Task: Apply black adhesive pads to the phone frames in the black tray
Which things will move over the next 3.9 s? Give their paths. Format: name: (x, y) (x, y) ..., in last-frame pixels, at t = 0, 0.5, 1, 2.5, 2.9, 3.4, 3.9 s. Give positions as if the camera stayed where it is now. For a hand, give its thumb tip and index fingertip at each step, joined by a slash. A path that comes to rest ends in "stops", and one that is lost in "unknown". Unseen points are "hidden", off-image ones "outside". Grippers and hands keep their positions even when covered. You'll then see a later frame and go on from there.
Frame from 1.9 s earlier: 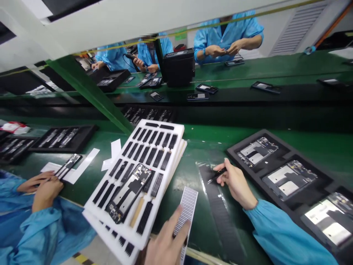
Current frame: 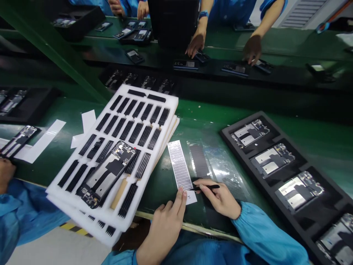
black tweezers: (205, 188) (351, 220) (346, 143) (278, 196) (280, 198) (283, 197) (278, 198)
small black plastic cover: hidden hidden (224, 180) (242, 132) (240, 135) (244, 131) (239, 134)
right hand: (203, 186)/(195, 185) (338, 207)/(313, 192) outside/(319, 135) (294, 184)/(259, 181) (290, 184)/(260, 181) (297, 188)/(264, 182) (288, 188)/(260, 183)

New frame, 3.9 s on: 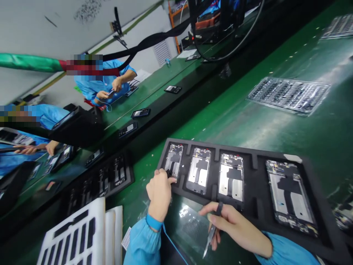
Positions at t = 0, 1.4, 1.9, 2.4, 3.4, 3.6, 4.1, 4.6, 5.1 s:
black tweezers: (213, 227) (218, 225) (222, 219) (227, 214) (184, 171) (183, 170) (183, 171) (184, 171) hidden
small black plastic cover: (169, 175) (167, 175) (167, 174) (169, 172) (174, 178) (173, 178) (175, 180) stops
left hand: (171, 178)/(163, 176) (167, 176)/(168, 176) stops

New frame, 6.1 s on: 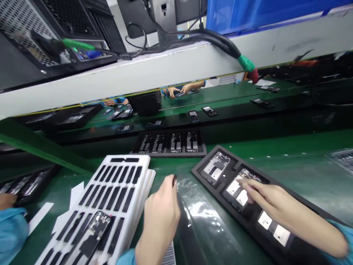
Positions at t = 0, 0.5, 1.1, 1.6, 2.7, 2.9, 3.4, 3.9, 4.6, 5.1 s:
black tweezers: hidden hidden (229, 173) (187, 222) (172, 201) (175, 225) (177, 229) (183, 188) (187, 187) (190, 194)
black foam tray of phone frames: (256, 205) (242, 192) (269, 225) stops
small black plastic cover: (174, 181) hidden hidden (154, 242) (159, 216) (149, 235) (149, 240) (158, 219) (165, 204) (167, 202)
left hand: (172, 184)/(176, 179) (177, 247)/(192, 212) (152, 264)/(169, 229) (157, 243)/(165, 238) (156, 228)/(162, 214) (149, 228)/(159, 220) (150, 234)/(162, 225) (160, 220)/(168, 200) (167, 212)/(175, 194) (168, 204)/(173, 198)
right hand: (244, 185)/(235, 184) (211, 148)/(219, 150) (220, 159)/(219, 175) (185, 213)/(186, 222) (170, 196)/(169, 201) (173, 219)/(170, 219) (174, 225)/(168, 222) (179, 184)/(181, 189) (181, 184)/(182, 188) (187, 188)/(183, 194)

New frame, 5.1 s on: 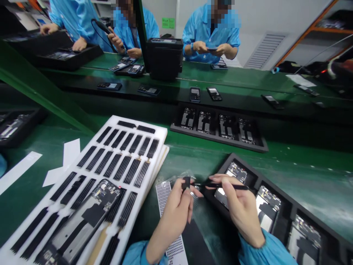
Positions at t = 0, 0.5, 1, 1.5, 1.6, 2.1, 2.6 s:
black tweezers: (223, 186) (267, 236) outside outside outside outside hidden
black foam tray of phone frames: (284, 221) (284, 221) (284, 221) (257, 214) (255, 213) (258, 214) (259, 214)
small black plastic cover: (186, 185) (221, 222) (256, 243) outside outside outside outside
left hand: (189, 188)/(193, 183) (227, 226)/(235, 228) (260, 255)/(260, 235) outside outside outside outside
right hand: (222, 179)/(210, 182) (266, 227)/(248, 228) outside/(329, 249) outside outside outside outside

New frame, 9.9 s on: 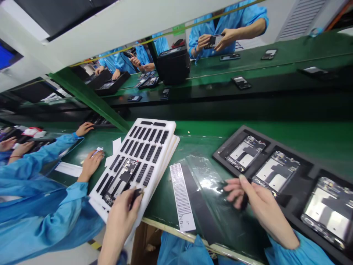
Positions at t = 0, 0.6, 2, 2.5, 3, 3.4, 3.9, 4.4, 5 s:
black tweezers: (243, 195) (229, 175) (194, 168) (199, 176) (200, 177) (206, 172) (199, 150) (198, 151) (204, 160)
stack of black plastic covers: (136, 197) (171, 203) (170, 179) (174, 183) (174, 184) (171, 180) hidden hidden (179, 171)
left hand: (137, 198)/(134, 195) (179, 196)/(181, 200) (161, 168)/(173, 171) (167, 168)/(180, 174) (169, 171)/(181, 174) (170, 169)/(174, 168) (179, 169)/(186, 155) (180, 171)/(187, 155) (182, 168)/(186, 164)
right hand: (239, 175)/(226, 185) (233, 166)/(226, 175) (196, 162)/(191, 166) (198, 172)/(194, 169) (199, 173)/(194, 170) (206, 164)/(200, 164) (198, 145)/(197, 150) (197, 147)/(196, 151) (205, 156)/(197, 159)

